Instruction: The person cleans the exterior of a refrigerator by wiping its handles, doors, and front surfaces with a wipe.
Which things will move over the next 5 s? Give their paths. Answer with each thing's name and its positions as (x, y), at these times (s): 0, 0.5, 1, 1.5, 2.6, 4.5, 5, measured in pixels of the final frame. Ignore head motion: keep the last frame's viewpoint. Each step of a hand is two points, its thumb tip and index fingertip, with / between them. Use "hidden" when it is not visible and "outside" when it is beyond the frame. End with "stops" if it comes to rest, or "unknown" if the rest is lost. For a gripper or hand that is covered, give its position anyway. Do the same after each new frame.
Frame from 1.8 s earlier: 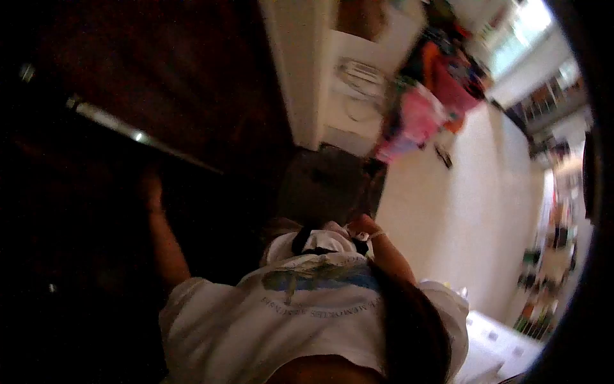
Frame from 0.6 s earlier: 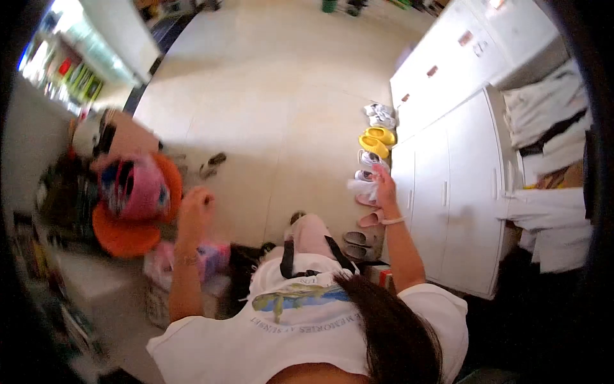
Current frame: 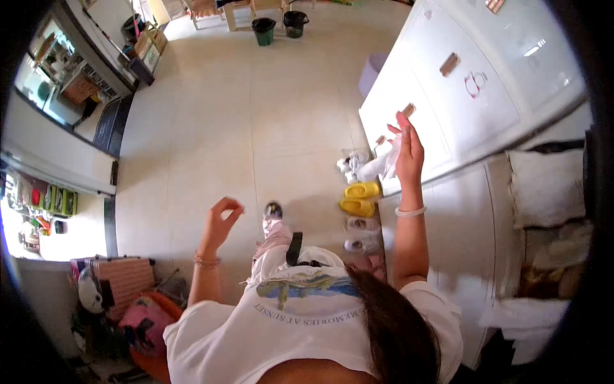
white wipe: (380, 163) (352, 15) outside outside (470, 12) (506, 42) (523, 53)
left hand: (240, 209)/(239, 207) outside outside outside (460, 9)/(463, 10) (504, 47)/(504, 51) (510, 64)/(509, 66)
right hand: (407, 130)/(401, 115) (373, 4)/(371, 4) outside outside (473, 15)/(473, 12) (504, 41)/(506, 42) (525, 57)/(527, 56)

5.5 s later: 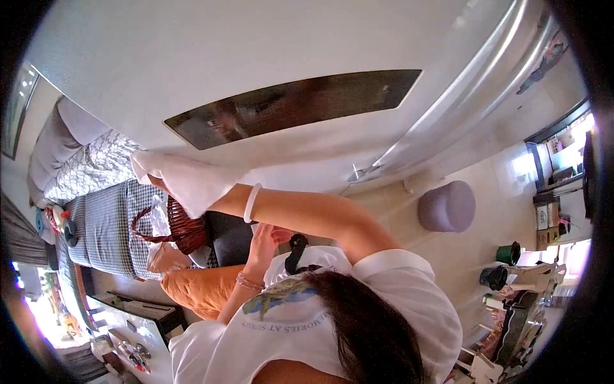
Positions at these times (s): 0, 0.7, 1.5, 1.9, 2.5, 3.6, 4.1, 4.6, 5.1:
white wipe: (190, 180) outside hidden (471, 100) (368, 174) (480, 114) (465, 138) (503, 59) (464, 144)
left hand: (267, 220)/(278, 216) (304, 202)/(313, 200) (330, 211)/(337, 209) (337, 213)/(343, 211) (341, 231)/(344, 229) (372, 215)/(374, 213) (372, 213)/(376, 211) (372, 208)/(376, 207) (372, 214)/(374, 216)
right hand: (159, 187)/(153, 171) outside unknown

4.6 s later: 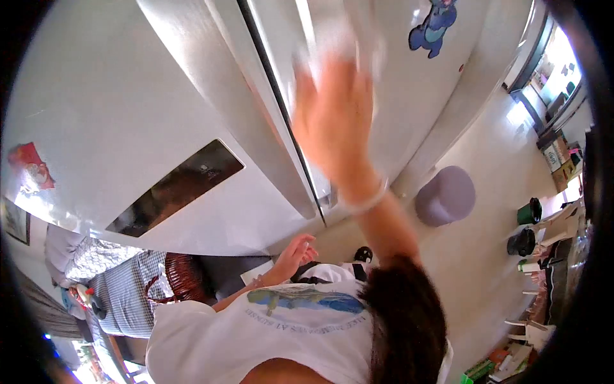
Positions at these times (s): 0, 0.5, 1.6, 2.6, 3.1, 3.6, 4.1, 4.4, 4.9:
white wipe: (338, 43) (347, 162) outside (361, 147) (368, 39) (380, 49) (310, 134) (323, 189) (330, 147)
left hand: (306, 244)/(314, 241) (309, 249)/(317, 249) (316, 254)/(323, 254) (281, 265)/(287, 261) (285, 260)/(292, 258) (317, 243)/(322, 238) (335, 241)/(338, 234) (322, 246)/(326, 239) (314, 244)/(320, 238)
right hand: (318, 123)/(328, 99) (324, 161)/(347, 136) outside (330, 161)/(361, 136) (340, 75)/(341, 52) (357, 88)/(359, 76) (327, 138)/(306, 133) (336, 191)/(316, 188) (340, 157)/(318, 149)

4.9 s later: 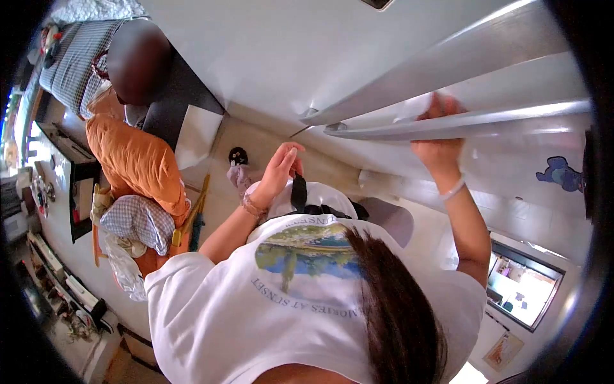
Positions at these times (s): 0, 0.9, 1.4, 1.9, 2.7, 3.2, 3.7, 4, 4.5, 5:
white wipe: (422, 106) (466, 104) (464, 110) (454, 108) (441, 204) (413, 216) (448, 208) (486, 175) (468, 124) (451, 127)
left hand: (293, 150)/(302, 150) (302, 140)/(310, 142) (306, 138)/(313, 142) (308, 147)/(315, 151) (418, 201)/(421, 186) (410, 225)/(419, 209) (415, 235)/(450, 211) (368, 173)/(380, 147) (373, 120)/(381, 83) (368, 121)/(379, 90)
right hand: (414, 121)/(417, 94) (437, 115)/(449, 96) (422, 108)/(494, 99) (433, 121)/(460, 105) (462, 215)/(467, 198) (451, 227)/(458, 200) (442, 211)/(447, 186) (509, 177)/(499, 176) (459, 129)/(462, 126) (441, 136)/(443, 133)

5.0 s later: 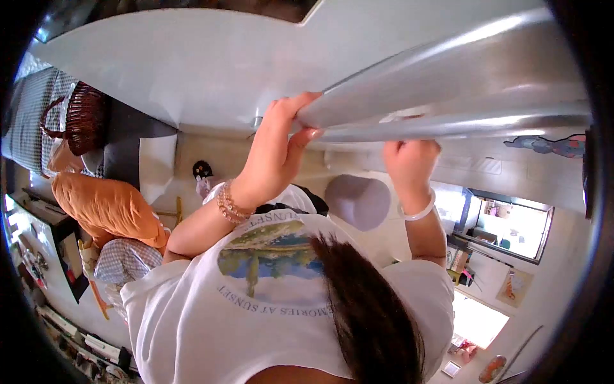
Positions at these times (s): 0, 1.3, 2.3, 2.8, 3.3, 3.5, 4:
white wipe: (403, 116) (410, 105) (387, 101) (376, 100) (370, 103) (378, 98) (349, 113)
left hand: (310, 135)/(315, 102) (303, 131)/(306, 98) stops
right hand: (393, 128)/(395, 124) (391, 127)/(393, 132) (371, 125)/(372, 122) (363, 130)/(363, 126) (370, 131)/(368, 130) (361, 133)/(362, 133) (350, 138)/(352, 131)

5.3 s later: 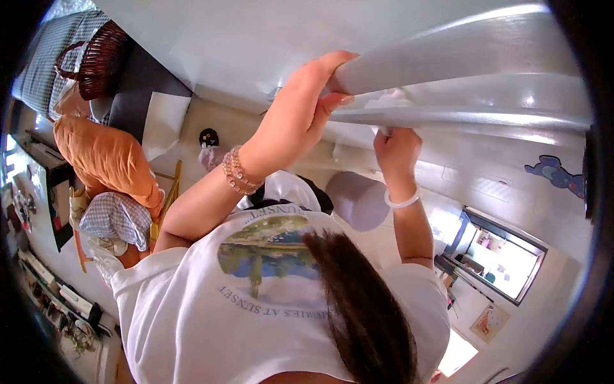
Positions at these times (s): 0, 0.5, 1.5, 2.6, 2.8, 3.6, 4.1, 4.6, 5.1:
white wipe: (390, 101) (383, 109) (376, 103) (383, 97) (391, 97) (384, 94) (359, 104) (357, 125) (366, 113)
right hand: (381, 130)/(382, 119) (385, 133)/(385, 123) (383, 130)/(383, 122) (382, 125)/(381, 114) (388, 126)/(388, 114) (372, 123)/(374, 122) (367, 129)/(366, 120) stops

